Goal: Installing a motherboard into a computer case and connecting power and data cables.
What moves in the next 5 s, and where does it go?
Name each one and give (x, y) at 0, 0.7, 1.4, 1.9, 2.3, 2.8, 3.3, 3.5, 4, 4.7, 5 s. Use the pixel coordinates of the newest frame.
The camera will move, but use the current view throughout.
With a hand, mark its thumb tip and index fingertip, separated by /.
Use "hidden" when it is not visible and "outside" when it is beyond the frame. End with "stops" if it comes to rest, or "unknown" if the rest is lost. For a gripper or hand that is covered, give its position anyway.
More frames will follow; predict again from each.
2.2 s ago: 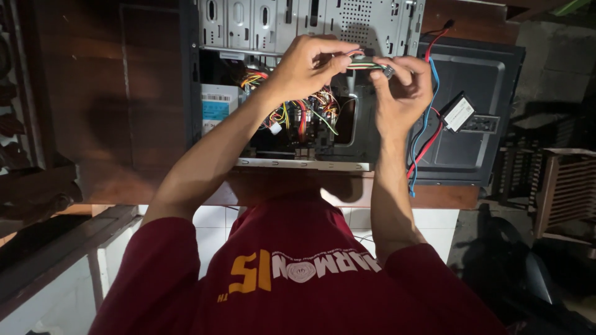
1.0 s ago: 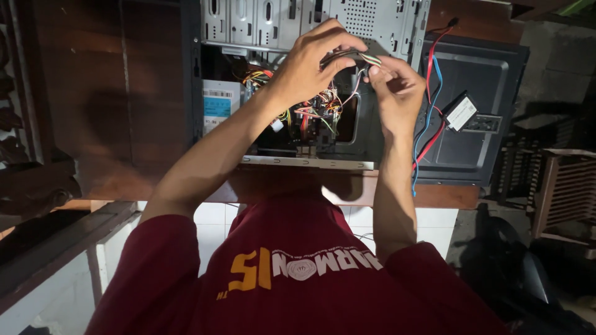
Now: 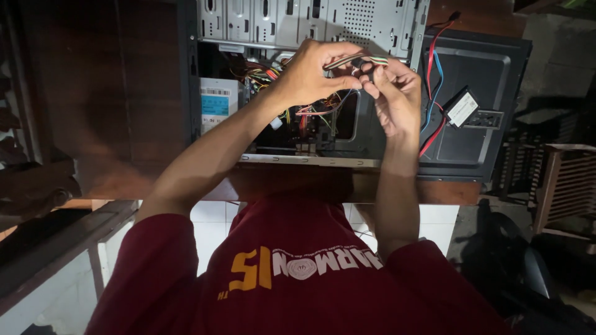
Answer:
multicolored ribbon wire bundle: (363, 59) (358, 73) (362, 55) (364, 55) (365, 55) (364, 51) (365, 50) (365, 50) (364, 51) (361, 54) (365, 57)
left hand: (357, 88)/(366, 57) (356, 87)/(370, 56) (353, 66)/(351, 62) (344, 65)/(349, 66) (344, 64)/(352, 66) (349, 58)/(348, 63) (347, 46)/(345, 73) (346, 46)/(344, 73) (345, 42)/(357, 63) (343, 46)/(365, 51) (353, 83)/(373, 49)
right hand: (377, 71)/(374, 60) (369, 80)/(380, 73) (378, 71)/(372, 67) (378, 72)/(371, 68) (374, 73)/(376, 64) (376, 71)/(371, 65) (394, 61)/(379, 75) (393, 61)/(379, 75) (368, 79)/(366, 69) (380, 71)/(373, 82) (388, 61)/(380, 65)

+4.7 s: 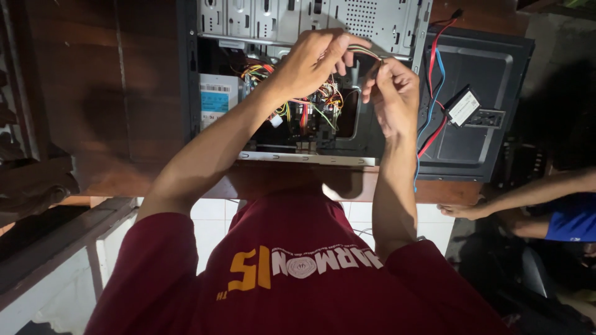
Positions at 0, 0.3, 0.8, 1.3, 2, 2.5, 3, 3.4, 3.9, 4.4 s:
multicolored ribbon wire bundle: (363, 49) (367, 53) (365, 46) (363, 55) (364, 63) (363, 69) (367, 74) (391, 78) (356, 107) (380, 78)
left hand: (346, 40)/(367, 46) (355, 79)/(375, 44) (350, 57)/(360, 57) (350, 61)/(359, 64) (352, 80)/(356, 73) (355, 78)/(347, 82) (356, 62)/(341, 74) (318, 12)/(319, 5) (357, 94)/(365, 89) (328, 87)/(335, 78)
right hand: (382, 67)/(375, 78) (390, 57)/(382, 61) (381, 61)/(382, 55) (373, 62)/(375, 50) (375, 69)/(375, 58) (378, 66)/(374, 58) (374, 72)/(383, 61) (429, 67)/(437, 59) (348, 94)/(358, 93) (438, 76)/(434, 75)

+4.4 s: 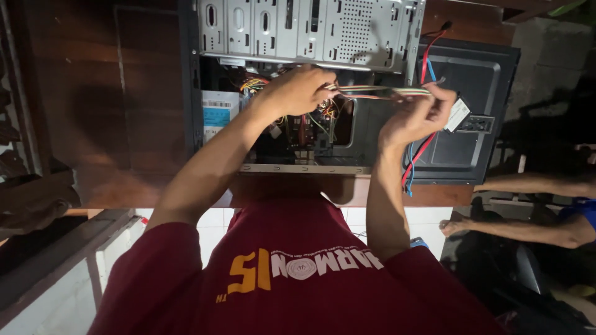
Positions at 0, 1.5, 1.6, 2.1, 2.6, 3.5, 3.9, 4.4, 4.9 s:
multicolored ribbon wire bundle: (377, 89) (330, 94) (325, 95) (327, 102) (324, 105) hidden hidden hidden hidden
yellow-red power cable with black connectors: hidden hidden hidden hidden hidden (320, 87) (321, 90) (321, 91) (329, 100)
left hand: (327, 98)/(334, 90) (280, 95)/(284, 92) (281, 95)/(284, 91) (290, 85)/(286, 86) (304, 88)/(298, 94) (312, 84)/(306, 89) (315, 87)/(317, 91) (307, 86)/(313, 93) (316, 90)/(316, 96)
right hand: (431, 88)/(428, 87) (345, 91)/(351, 69) (345, 100)/(345, 67) (338, 155)/(338, 122) (329, 105)/(338, 103) (324, 100)/(341, 98) (328, 100)/(341, 95) (334, 104)/(335, 98) (341, 121)/(342, 116)

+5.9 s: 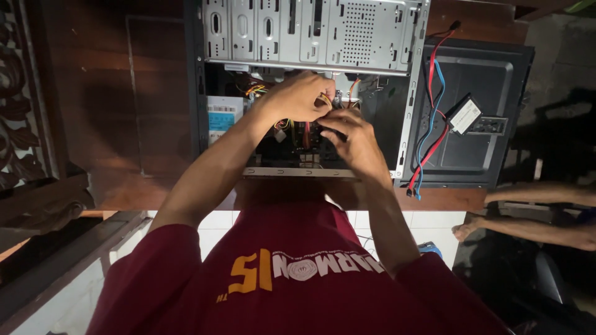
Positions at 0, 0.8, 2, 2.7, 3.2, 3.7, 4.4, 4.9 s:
yellow-red power cable with black connectors: (327, 102) (340, 105) (337, 89) (266, 50) (271, 56) (311, 85) (352, 92) (357, 118)
thin white twisted wire: hidden hidden (365, 87) (360, 138) (400, 93) stops
left hand: (324, 108)/(324, 104) (333, 112)/(305, 104) (324, 95)/(350, 85) (267, 13)/(281, 10) (271, 21)/outside (323, 73)/(352, 38) (338, 108)/(327, 105) (319, 91)/(342, 81)
right hand: (319, 135)/(316, 124) (365, 113)/(355, 104) (367, 97)/(371, 85) (372, 116)/(380, 127) (381, 111)/(382, 104) (311, 105)/(309, 100) (367, 83)/(365, 78) (377, 105)/(379, 94)

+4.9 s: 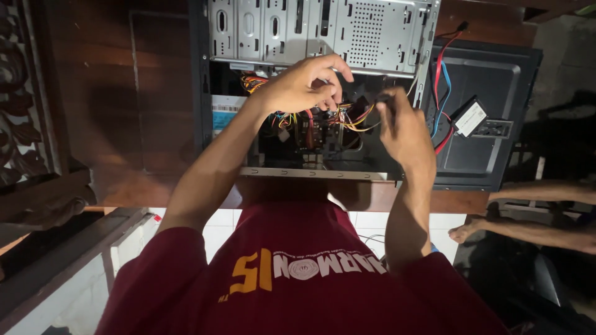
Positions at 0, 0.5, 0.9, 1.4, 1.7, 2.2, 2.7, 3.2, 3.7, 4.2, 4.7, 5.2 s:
yellow-red power cable with black connectors: (361, 118) (362, 94) (362, 103) (357, 112) (355, 112) (350, 112) (365, 110) (354, 101) (351, 98) (352, 98) (348, 103) (345, 106)
power cable with white Molex connectors: hidden hidden hidden (310, 110) (317, 106) (368, 99) (349, 103) (335, 81) stops
left hand: (323, 91)/(347, 82) (300, 113)/(304, 116) (284, 128)/(286, 121) (297, 107)/(297, 114) (305, 95)/(315, 99) (320, 93)/(326, 92) (332, 111)/(333, 109) (331, 81)/(335, 82) (331, 75)/(337, 85) (342, 82)/(339, 85) (338, 79)/(340, 77) (332, 78)/(339, 66)
right hand: (381, 106)/(384, 95) (398, 85)/(395, 77) (394, 90)/(389, 85) (373, 103)/(371, 102) (317, 118)/(322, 106) (373, 91)/(370, 92) (354, 97)/(347, 95) (382, 76)/(355, 75) (349, 84)/(367, 73) (357, 83)/(363, 62) (352, 86)/(355, 69) (347, 90)/(352, 76)

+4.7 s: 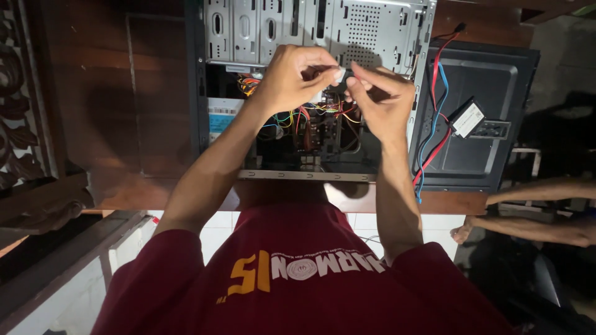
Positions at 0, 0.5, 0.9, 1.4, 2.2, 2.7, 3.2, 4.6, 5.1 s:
yellow-red power cable with black connectors: (346, 100) (343, 103) (344, 103) (344, 105) (345, 102) (356, 90) (365, 70) (360, 64) (359, 62)
power cable with white Molex connectors: (332, 80) (333, 78) (338, 78) (334, 82) (329, 85) (331, 77) (329, 70) (323, 73) (320, 72)
left hand: (337, 75)/(338, 73) (331, 75)/(337, 63) (333, 77)/(342, 67) (339, 68)/(347, 70) (322, 93)/(341, 67) (321, 92)/(335, 56) (317, 88)/(336, 43) (326, 93)/(335, 50) (327, 92)/(331, 51)
right hand: (350, 83)/(353, 65) (345, 87)/(350, 73) (344, 84)/(349, 73) (342, 78)/(348, 66) (361, 80)/(344, 82) (328, 123)/(324, 116) (341, 103)/(343, 95) (343, 88)/(341, 75) (341, 88)/(341, 75)

